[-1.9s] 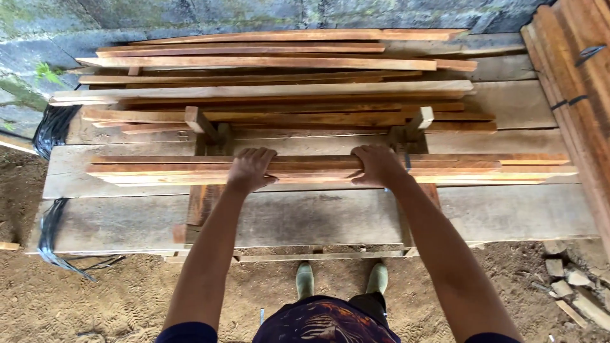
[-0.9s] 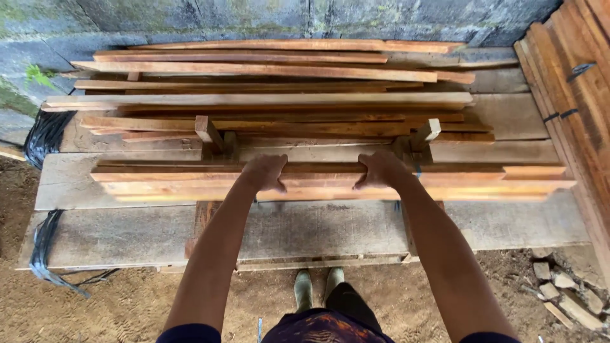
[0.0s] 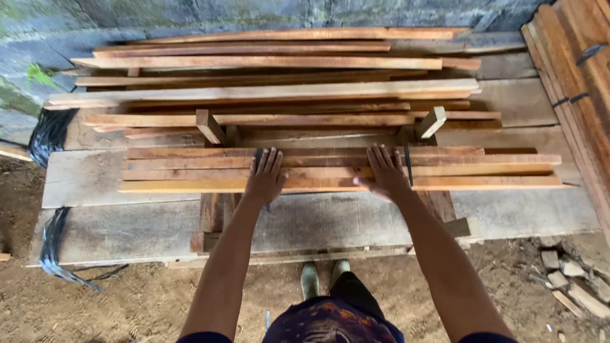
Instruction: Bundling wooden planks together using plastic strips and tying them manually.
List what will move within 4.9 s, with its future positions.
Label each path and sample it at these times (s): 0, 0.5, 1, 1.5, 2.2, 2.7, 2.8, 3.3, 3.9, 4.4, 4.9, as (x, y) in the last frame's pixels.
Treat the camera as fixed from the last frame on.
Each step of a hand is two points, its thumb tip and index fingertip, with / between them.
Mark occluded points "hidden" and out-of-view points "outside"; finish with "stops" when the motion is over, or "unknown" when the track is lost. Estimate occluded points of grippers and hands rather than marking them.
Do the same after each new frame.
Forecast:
tied bundle of wooden planks: (338, 171) (335, 165) (333, 161) (336, 158) (346, 137) (349, 135) (350, 134) (347, 136) (358, 130) (341, 133) (337, 134)
left hand: (288, 176)/(280, 152) (270, 186)/(286, 155) (268, 177)/(291, 155) (269, 178)/(290, 150) (267, 145)/(277, 126) (275, 144)/(283, 127) (275, 143)/(283, 128) (271, 137)/(282, 128) (276, 133)/(275, 113) (189, 155)/(177, 128) (183, 155)/(175, 126)
right hand: (357, 182)/(368, 149) (373, 179)/(366, 148) (373, 176)/(363, 143) (372, 176)/(364, 141) (381, 143)/(376, 120) (379, 146)/(378, 121) (379, 146)/(378, 121) (374, 146)/(375, 123) (316, 144)/(330, 116) (255, 152)/(272, 136) (258, 147)/(262, 123)

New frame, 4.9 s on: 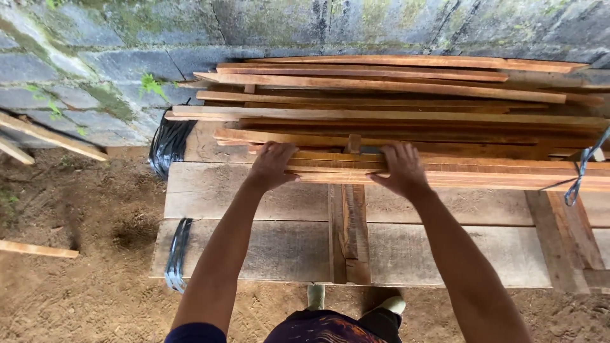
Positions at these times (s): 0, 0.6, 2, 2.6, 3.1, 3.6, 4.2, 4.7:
tied bundle of wooden planks: (481, 173) (472, 169) (465, 165) (476, 171) (489, 182) (483, 177) (468, 171) (464, 169)
left hand: (295, 178)/(294, 150) (246, 152)/(260, 147) (248, 150)/(261, 152) (284, 149)/(282, 149) (317, 164)/(303, 144) (422, 172)/(417, 139) (409, 181)/(412, 157) (410, 179)/(417, 147)
right hand: (371, 177)/(381, 152) (287, 178)/(303, 150) (290, 172)/(295, 146) (298, 174)/(296, 149) (343, 178)/(325, 163) (453, 185)/(450, 157) (482, 184)/(486, 150) (479, 182)/(485, 142)

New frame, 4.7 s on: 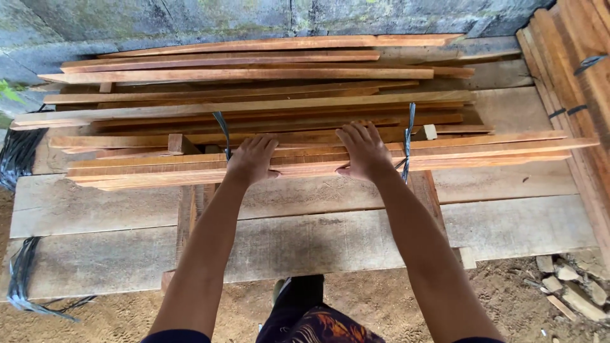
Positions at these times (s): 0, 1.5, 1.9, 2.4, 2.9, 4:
tied bundle of wooden planks: (324, 160) (329, 206) (322, 190) (321, 186) (321, 183) (323, 181)
left hand: (275, 174)/(276, 141) (281, 222)/(272, 191) (276, 199)/(276, 176) (276, 194)/(275, 172) (280, 189)/(276, 165) (280, 185)/(279, 167)
right hand: (341, 172)/(337, 130) (344, 216)/(350, 186) (341, 205)/(348, 169) (340, 194)/(346, 163) (339, 188)/(346, 159) (338, 185)/(344, 155)

